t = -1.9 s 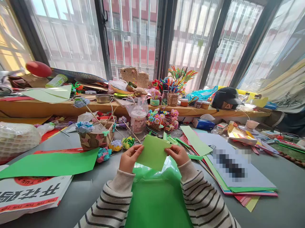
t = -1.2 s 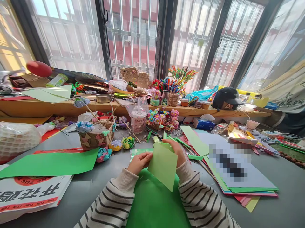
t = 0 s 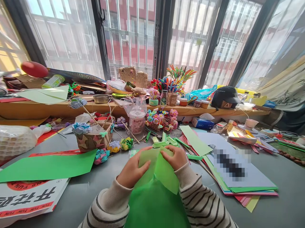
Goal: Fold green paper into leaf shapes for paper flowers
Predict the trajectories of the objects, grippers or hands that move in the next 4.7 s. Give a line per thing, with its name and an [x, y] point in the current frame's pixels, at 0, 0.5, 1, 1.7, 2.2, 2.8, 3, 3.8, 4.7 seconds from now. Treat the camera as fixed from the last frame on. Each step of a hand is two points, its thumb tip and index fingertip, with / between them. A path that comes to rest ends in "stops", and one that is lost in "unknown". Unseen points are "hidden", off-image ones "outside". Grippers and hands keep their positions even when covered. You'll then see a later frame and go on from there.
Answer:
light green paper sheet: [160, 168] [157, 175] [159, 185] [158, 184] [158, 182] [158, 185] [158, 187] [159, 186] [159, 171]
left hand: [152, 162]/[153, 148] [142, 159]/[137, 140] [154, 164]/[155, 165] [154, 162]/[155, 164] [153, 161]/[154, 163] [154, 163]/[154, 165] [154, 164]/[154, 166] [155, 169]/[154, 167] [143, 158]/[139, 150]
right hand: [162, 152]/[162, 151] [159, 160]/[159, 165] [159, 163]/[157, 166] [157, 161]/[155, 164] [156, 162]/[155, 164] [157, 164]/[156, 167] [157, 164]/[157, 167] [159, 169]/[160, 171] [164, 159]/[165, 160]

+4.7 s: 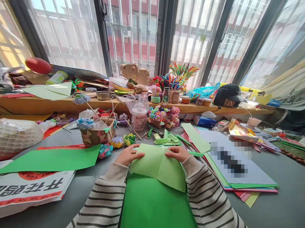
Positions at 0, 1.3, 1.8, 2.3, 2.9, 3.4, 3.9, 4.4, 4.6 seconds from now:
light green paper sheet: [161, 166] [160, 154] [160, 149] stops
left hand: [145, 153]/[141, 146] [141, 145]/[138, 145] [139, 144]/[137, 144] [140, 144]/[137, 144] [143, 146]/[140, 145] [143, 147]/[141, 145] [144, 146]/[141, 145] [146, 149]/[143, 147] [145, 148]/[143, 147]
right hand: [166, 155]/[166, 156] [172, 145]/[172, 146] stops

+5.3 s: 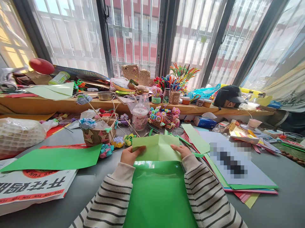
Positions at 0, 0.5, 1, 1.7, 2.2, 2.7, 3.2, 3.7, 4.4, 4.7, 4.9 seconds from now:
light green paper sheet: [161, 148] [162, 146] [163, 146] [164, 146] [164, 146] [165, 146] [170, 142] [160, 148] [160, 151] stops
light green paper half-sheet: hidden hidden hidden hidden hidden hidden [142, 146] [135, 151] stops
left hand: [145, 148]/[143, 146] [146, 149]/[144, 148] [146, 149]/[144, 147] [147, 149]/[145, 147] [147, 149]/[144, 147] [147, 149]/[144, 146] [141, 147]/[140, 146] [145, 146]/[143, 141] [152, 153]/[152, 152] stops

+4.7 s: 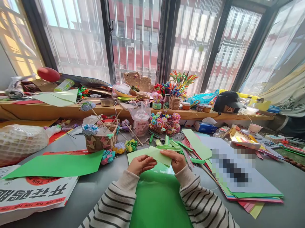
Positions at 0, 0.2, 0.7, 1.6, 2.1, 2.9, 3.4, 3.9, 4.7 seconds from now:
light green paper sheet: [160, 156] [159, 156] [159, 162] [164, 173] [162, 174] [163, 174] [161, 170] [158, 163] [158, 172]
left hand: [154, 158]/[153, 160] [153, 158]/[153, 159] [153, 159]/[153, 160] [159, 165]/[159, 167] [159, 164]/[158, 170] [159, 165]/[157, 169] [156, 161]/[155, 163] [153, 158]/[152, 161] [156, 163]/[156, 165]
right hand: [170, 158]/[161, 152] [169, 159]/[160, 152] [167, 153]/[162, 153] [162, 156]/[163, 161] [160, 161]/[161, 165] [159, 161]/[163, 165] [159, 160]/[164, 165] [158, 162]/[164, 166] [158, 164]/[157, 165]

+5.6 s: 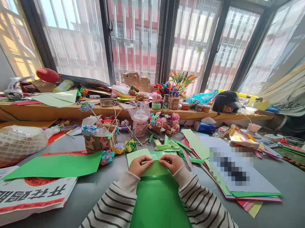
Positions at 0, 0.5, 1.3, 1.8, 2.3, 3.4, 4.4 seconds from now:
right hand: [160, 161]/[159, 162] [161, 160]/[160, 162] [160, 162]/[159, 164] [164, 159]/[163, 161] [159, 162]/[158, 163] [165, 156]/[164, 157] [160, 160]/[159, 161]

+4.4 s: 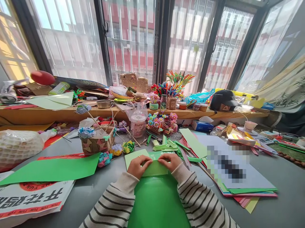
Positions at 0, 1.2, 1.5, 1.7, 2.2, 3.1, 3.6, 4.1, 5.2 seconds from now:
light green paper sheet: [155, 168] [156, 167] [155, 163] [155, 163] [159, 162] [156, 167] [158, 161] [155, 163] [157, 159]
left hand: [151, 160]/[152, 160] [152, 160]/[153, 161] [149, 158]/[150, 160] [149, 158]/[150, 160] [143, 153]/[143, 154] [152, 161]/[154, 162] [146, 155]/[147, 155] [149, 159]/[151, 159] [142, 154]/[143, 154]
right hand: [159, 160]/[157, 161] [160, 159]/[159, 160] [167, 153]/[166, 154] [167, 152]/[166, 151] [163, 157]/[161, 157] [158, 160]/[157, 161] [162, 157]/[160, 158] [164, 154]/[162, 155] [164, 154]/[163, 156]

